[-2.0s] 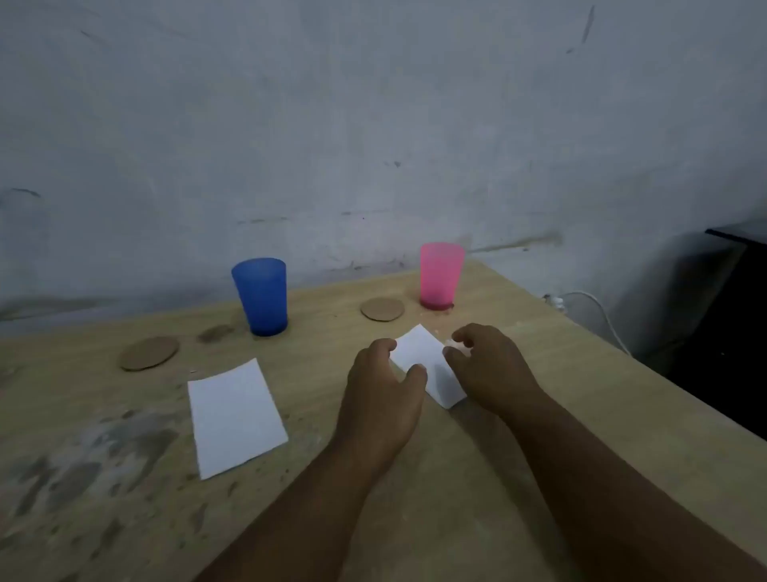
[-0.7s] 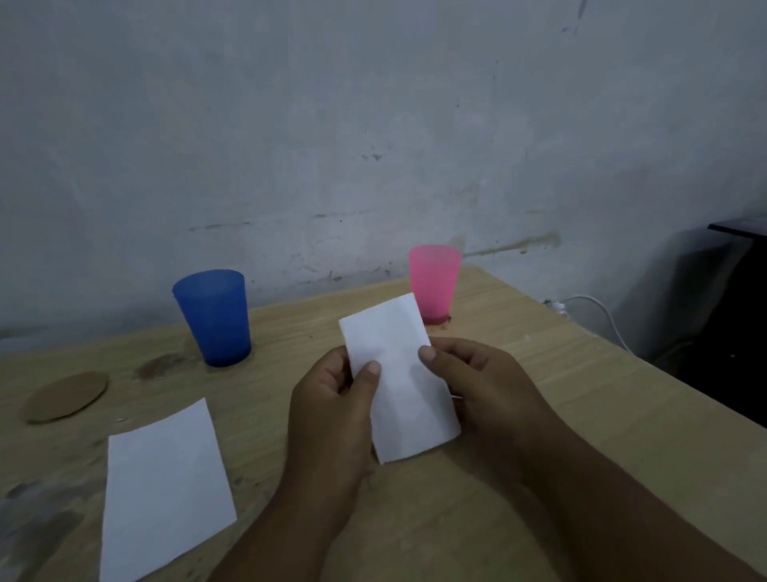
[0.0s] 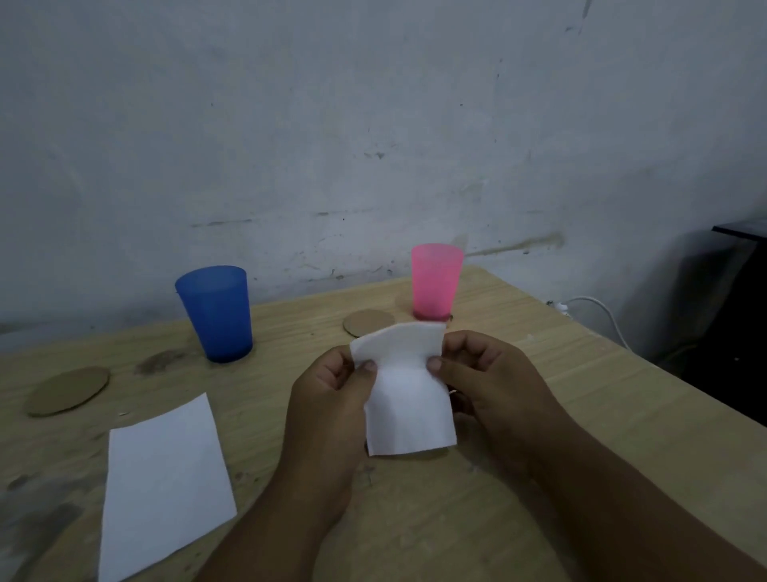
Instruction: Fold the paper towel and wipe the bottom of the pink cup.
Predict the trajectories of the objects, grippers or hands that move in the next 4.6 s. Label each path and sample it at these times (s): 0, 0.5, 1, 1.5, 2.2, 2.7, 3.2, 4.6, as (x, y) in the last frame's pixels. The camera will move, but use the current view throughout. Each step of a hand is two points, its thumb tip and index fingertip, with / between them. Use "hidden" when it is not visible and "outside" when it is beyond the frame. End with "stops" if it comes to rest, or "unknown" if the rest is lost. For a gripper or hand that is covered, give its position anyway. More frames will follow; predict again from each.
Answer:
white paper towel: (405, 388) (408, 395) (412, 398) (411, 400) (419, 406) (419, 366) (503, 318) (448, 345)
pink plastic cup: (436, 282) (436, 282) (436, 282) (436, 282) (436, 282) (436, 282) (436, 282) (402, 318)
left hand: (369, 359)/(383, 348) (351, 359)/(375, 346) (367, 330)/(392, 343) (391, 369)/(375, 347) (403, 365)/(401, 363) (387, 344)/(391, 338) (447, 298)/(424, 289) (430, 329)/(384, 282)
right hand: (432, 361)/(422, 352) (441, 359)/(425, 362) (440, 362)/(429, 371) (443, 375)/(429, 380) (422, 373)/(416, 340) (416, 350)/(405, 334) (514, 315)/(505, 315) (442, 343)/(424, 332)

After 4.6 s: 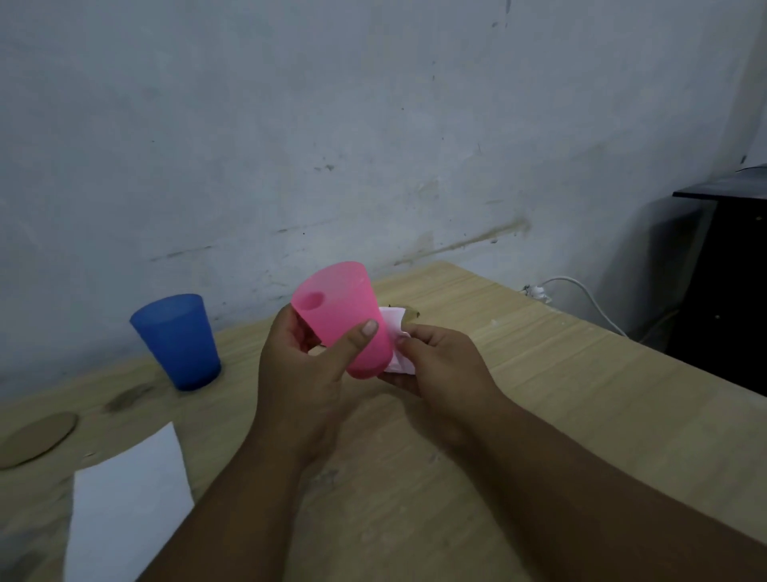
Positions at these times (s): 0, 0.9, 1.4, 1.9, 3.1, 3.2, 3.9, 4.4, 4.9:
white paper towel: (397, 340) (395, 339) (404, 334) (388, 355) (413, 350) (422, 342) (396, 355) (391, 369) (399, 371)
pink plastic cup: (348, 319) (331, 304) (350, 294) (362, 291) (341, 306) (341, 306) (343, 304) (357, 305) (358, 303)
left hand: (372, 326)/(330, 287) (355, 288)/(303, 283) (367, 287)/(341, 270) (378, 291)/(348, 267) (362, 306)/(329, 275) (358, 307)/(327, 277) (366, 304)/(320, 279) (377, 309)/(349, 280) (378, 307)/(345, 275)
right hand: (395, 339)/(377, 330) (401, 353)/(377, 344) (404, 330)/(380, 325) (381, 345)/(371, 342) (415, 358)/(399, 355) (427, 353)/(410, 350) (394, 344)/(383, 348) (385, 350)/(373, 347) (390, 348)/(382, 353)

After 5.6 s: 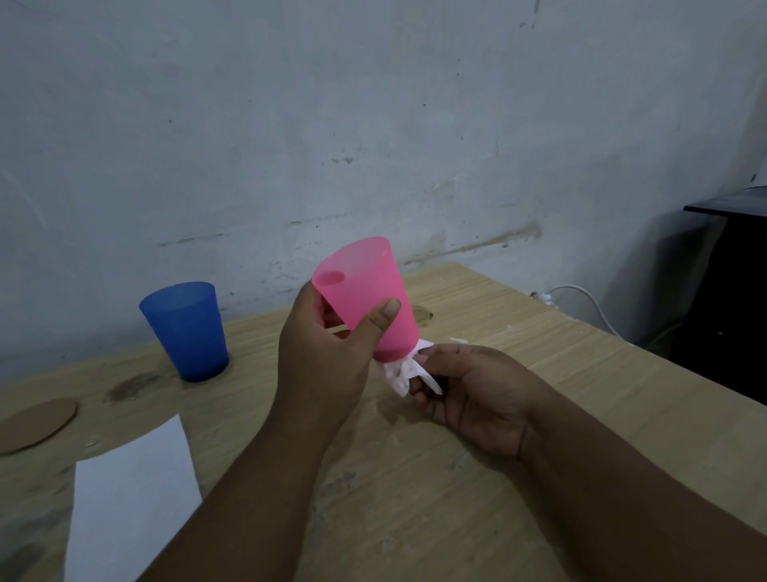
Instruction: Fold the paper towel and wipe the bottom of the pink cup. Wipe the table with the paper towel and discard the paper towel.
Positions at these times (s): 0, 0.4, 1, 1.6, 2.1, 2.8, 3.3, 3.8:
white paper towel: (409, 368) (429, 352) (400, 363) (443, 342) (459, 303) (419, 296) (393, 305) (389, 308)
pink plastic cup: (369, 300) (370, 304) (346, 302) (327, 332) stops
left hand: (395, 304)/(349, 268) (399, 308)/(352, 272) (372, 305)/(325, 276) (357, 329)/(304, 297) (412, 349)/(401, 332) (445, 403)/(426, 389) (443, 391)/(431, 384) (443, 389)/(433, 378)
right hand: (412, 363)/(401, 362) (428, 352)/(415, 348) (398, 356)/(391, 370) (448, 334)/(440, 326) (474, 309)/(466, 293) (435, 298)/(437, 311) (407, 305)/(393, 308) (406, 309)/(388, 311)

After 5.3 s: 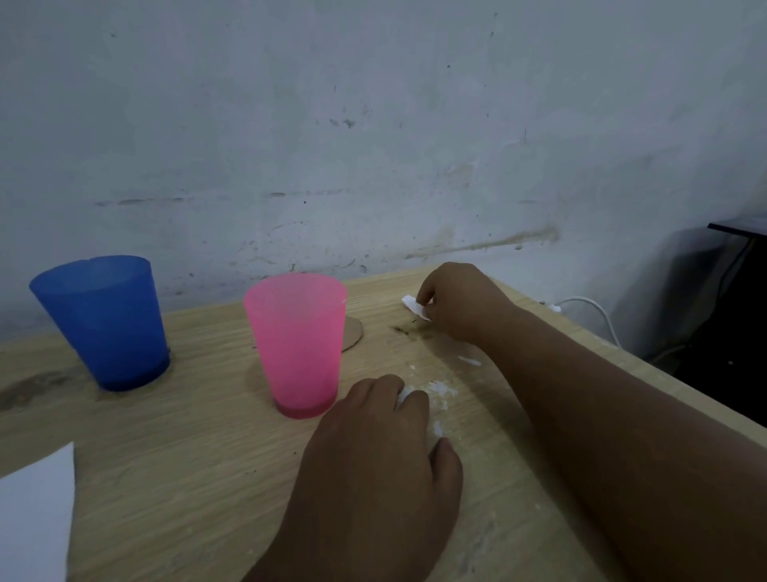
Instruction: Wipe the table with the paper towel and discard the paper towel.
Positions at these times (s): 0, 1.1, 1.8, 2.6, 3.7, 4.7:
white paper towel: (415, 307) (419, 314) (398, 317) (411, 313) (428, 307) (426, 327)
right hand: (407, 297)/(436, 319) (430, 315)/(415, 310) (411, 312)/(396, 313) (427, 310)/(410, 309) (439, 303)/(430, 306) (442, 326)/(428, 336)

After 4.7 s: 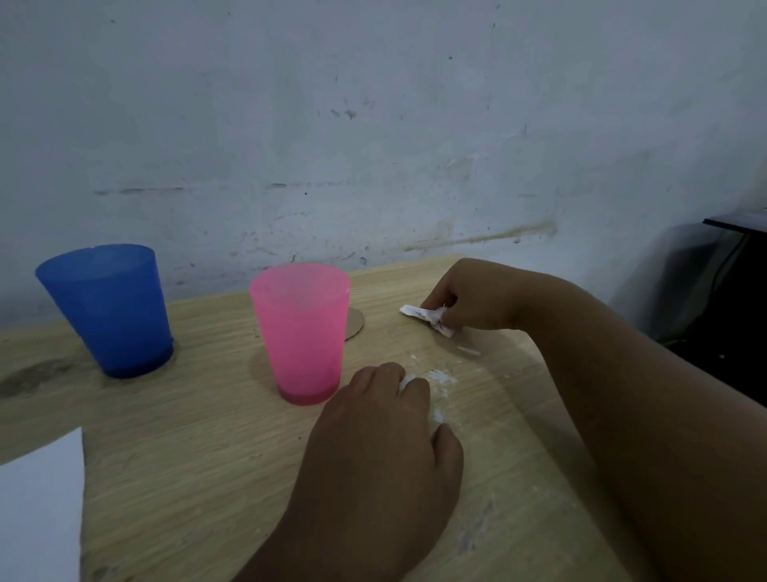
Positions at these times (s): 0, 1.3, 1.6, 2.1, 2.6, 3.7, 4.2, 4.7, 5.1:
white paper towel: (427, 318) (425, 302) (408, 311) (422, 300) (433, 313) (402, 325) (400, 327) (436, 318) (436, 309)
right hand: (442, 317)/(428, 326) (429, 301)/(423, 303) (414, 309)/(404, 309) (432, 298)/(422, 303) (442, 302)/(439, 305) (407, 322)/(395, 320) (401, 325)/(401, 325) (439, 314)/(442, 320) (438, 301)/(436, 305)

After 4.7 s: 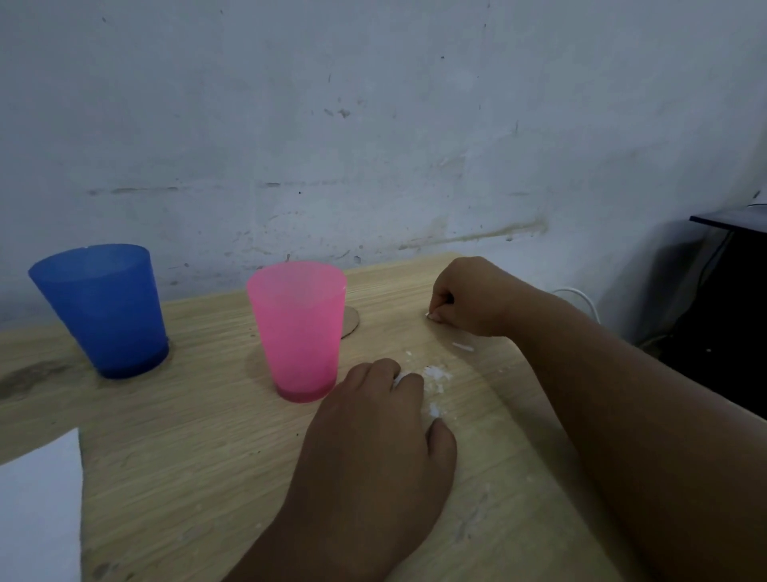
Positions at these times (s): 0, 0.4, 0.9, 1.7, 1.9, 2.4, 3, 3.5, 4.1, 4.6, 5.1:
white paper towel: (430, 316) (430, 307) (392, 324) (389, 323) (393, 326) (399, 308) (423, 329) (426, 316) (454, 353) outside outside
left hand: (447, 413)/(433, 391) (446, 413)/(434, 393) (446, 414)/(434, 388) (445, 415)/(432, 392) (446, 414)/(434, 382) (446, 412)/(436, 385) (447, 413)/(434, 389) (446, 410)/(433, 385) (446, 414)/(427, 397) outside outside
right hand: (433, 311)/(436, 317) (432, 299)/(430, 303) (400, 322)/(392, 321) (394, 327)/(389, 324) (399, 327)/(393, 326) (409, 308)/(403, 307) (431, 328)/(423, 327) (430, 312)/(427, 315) (463, 351)/(460, 355) outside outside

